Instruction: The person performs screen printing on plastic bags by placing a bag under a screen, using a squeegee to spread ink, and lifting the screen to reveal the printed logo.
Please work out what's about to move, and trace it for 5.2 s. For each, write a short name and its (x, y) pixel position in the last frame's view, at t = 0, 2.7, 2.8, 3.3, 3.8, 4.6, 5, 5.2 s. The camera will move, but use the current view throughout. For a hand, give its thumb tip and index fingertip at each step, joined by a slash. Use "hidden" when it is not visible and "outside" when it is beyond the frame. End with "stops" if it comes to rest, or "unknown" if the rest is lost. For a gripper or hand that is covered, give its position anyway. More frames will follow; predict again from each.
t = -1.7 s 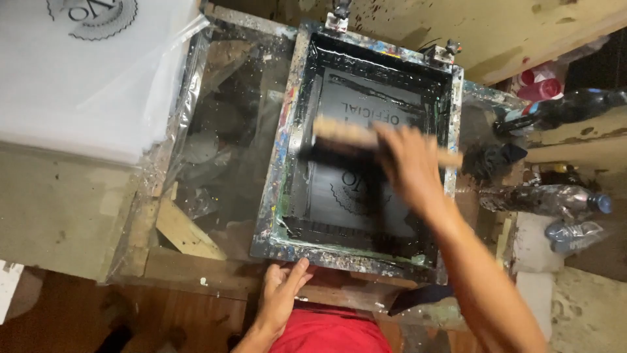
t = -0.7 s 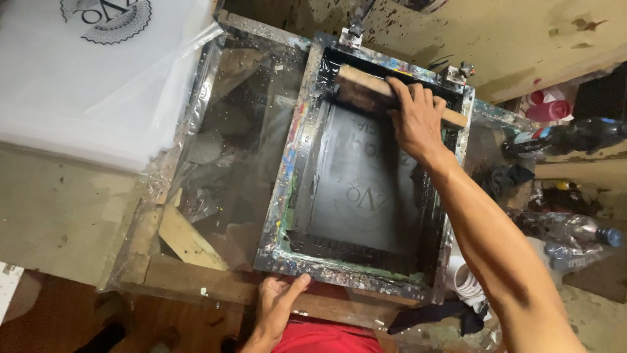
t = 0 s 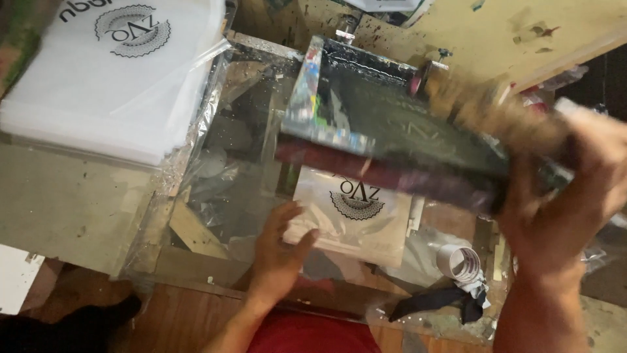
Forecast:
wooden squeegee: (500, 116) (424, 167) (420, 198) (401, 141) (382, 100) (370, 219) (378, 134) (380, 91)
paint-spattered hinged printing screen: (407, 123) (368, 142) (373, 148) (361, 160) stops
clear plastic bag: (351, 211) (26, 217) (26, 217) (26, 217) (26, 217) (26, 217) hidden hidden
left hand: (314, 231)/(305, 211) (159, 279)/(146, 260) (255, 281)/(244, 241) (301, 270)/(277, 279) (302, 266)/(282, 278) (299, 256)/(276, 267) stops
right hand: (524, 135)/(566, 116) (450, 205)/(469, 201) (444, 219)/(460, 212) (395, 146)/(397, 126) (376, 113)/(372, 92) (359, 229)/(358, 203) (367, 147)/(367, 115) (368, 110)/(368, 73)

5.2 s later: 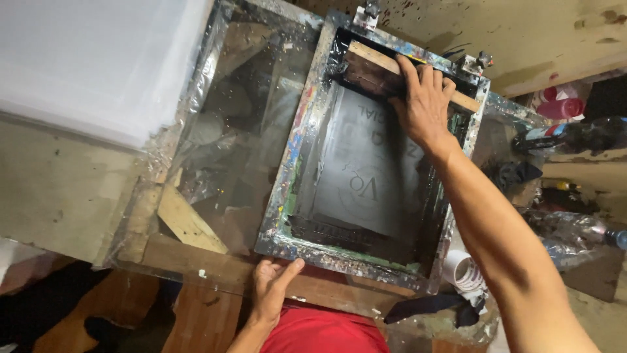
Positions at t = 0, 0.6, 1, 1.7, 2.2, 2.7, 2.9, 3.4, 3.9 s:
wooden squeegee: (411, 80) (493, 271) outside outside outside outside (526, 239) (402, 244) (385, 211)
paint-spattered hinged printing screen: (376, 157) (419, 148) (465, 113) (480, 119) (465, 115) (457, 144) (424, 152) (382, 153) (382, 153)
clear plastic bag: hidden hidden (367, 187) (379, 193) (301, 186) (155, 156) (162, 174) stops
left hand: (301, 261)/(278, 266) (356, 322)/(341, 259) (306, 245)/(283, 215) (311, 237)/(312, 230) (199, 234)/(192, 226) (68, 251)/(55, 249) (159, 264)/(110, 257) (307, 273)/(286, 279) (304, 264)/(282, 272)
right hand: (394, 101)/(402, 57) (527, 282)/(551, 262) outside outside outside outside (561, 272)/(607, 259) (394, 255)/(395, 224) (373, 215)/(375, 190)

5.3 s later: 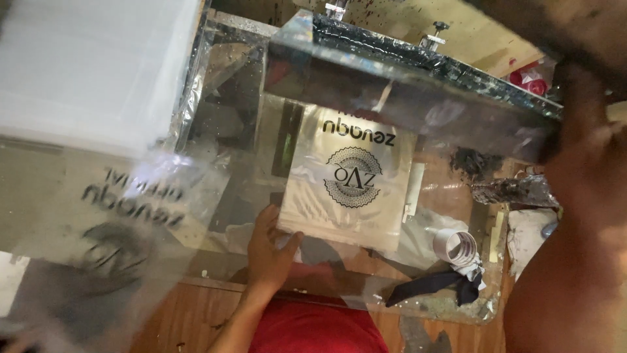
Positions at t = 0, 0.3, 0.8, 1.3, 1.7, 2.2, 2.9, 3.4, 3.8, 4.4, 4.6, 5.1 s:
wooden squeegee: (563, 27) (584, 26) outside (623, 92) (503, 110) (556, 91) (567, 96) (568, 99) (562, 89) (564, 80) (572, 84) (578, 90)
paint-spattered hinged printing screen: (416, 83) (422, 81) (428, 88) (424, 106) (416, 136) (411, 109) (426, 114) (427, 114) (416, 108) (425, 99) stops
clear plastic bag: (349, 176) (350, 172) (350, 171) (179, 175) (178, 198) (178, 198) hidden hidden hidden hidden hidden hidden
left hand: (299, 232)/(275, 206) (289, 215)/(290, 210) (269, 210)/(268, 208) (92, 257)/(81, 263) (183, 267)/(145, 261) (302, 216)/(283, 194) (288, 210)/(290, 209) (304, 211)/(282, 192) (301, 196)/(290, 186) (297, 168)/(298, 162) (300, 168)/(299, 161) (295, 169)/(296, 162)
right hand: (551, 89)/(563, 69) (584, 107)/(583, 46) (579, 42)/outside (559, 53)/outside (506, 135)/(553, 114) (543, 96)/(547, 75) (535, 105)/(608, 71) (534, 106)/(620, 61) (537, 103)/(601, 66) (538, 89)/(605, 54) (540, 88)/(607, 53) (541, 83)/(605, 51)

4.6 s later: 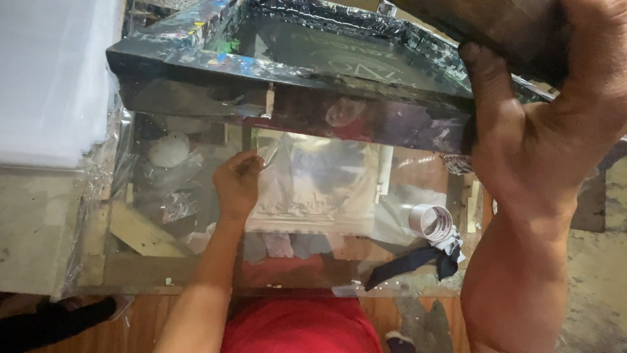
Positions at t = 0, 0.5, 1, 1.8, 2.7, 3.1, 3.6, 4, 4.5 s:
wooden squeegee: (509, 31) (518, 38) (514, 39) (474, 37) (346, 39) (335, 59) (334, 205) (334, 187) (331, 48)
paint-spattered hinged printing screen: (338, 64) (335, 63) (335, 63) (332, 78) (303, 128) stops
left hand: (259, 160)/(257, 153) (254, 162)/(254, 154) (258, 159)/(258, 152) (254, 164)/(244, 151) (272, 259)/(252, 262) (272, 258)/(253, 265) (266, 247)/(251, 259) (267, 245)/(253, 257) (268, 246)/(258, 264)
right hand: (478, 42)/outside (478, 35)/outside (474, 41)/outside (468, 65)/(524, 21) (341, 49)/(338, 27) (330, 73)/(327, 50) (326, 209)/(322, 191) (324, 196)/(319, 174) (323, 71)/(315, 27)

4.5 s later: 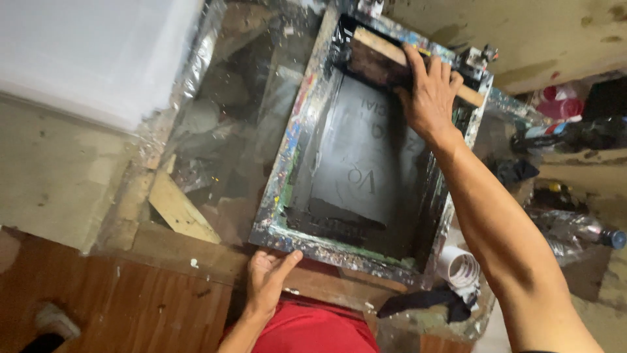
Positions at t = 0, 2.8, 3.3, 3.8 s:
wooden squeegee: (415, 71) hidden (422, 246) (378, 228)
paint-spattered hinged printing screen: (374, 152) hidden (384, 164) (380, 154)
left hand: (300, 253)/(287, 268) outside (306, 286)/(283, 261) (301, 260)/(278, 271)

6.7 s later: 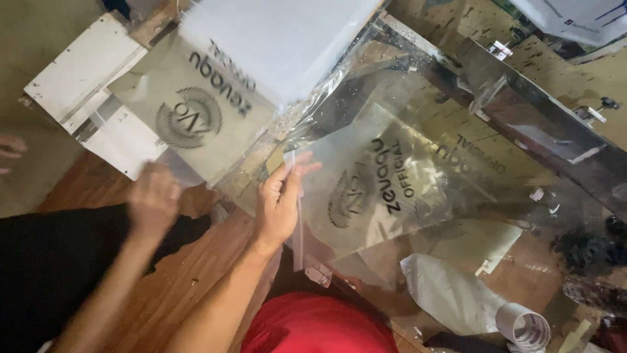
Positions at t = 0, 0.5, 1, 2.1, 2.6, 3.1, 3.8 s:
wooden squeegee: hidden hidden hidden (544, 165) (519, 143) (475, 251) (513, 153)
clear plastic bag: (367, 188) (257, 157) (205, 144) hidden hidden hidden hidden
left hand: (299, 168)/(312, 154) (170, 131)/(181, 128) (132, 177)/(113, 179) (371, 249)/(347, 251) (373, 251)/(348, 251) stops

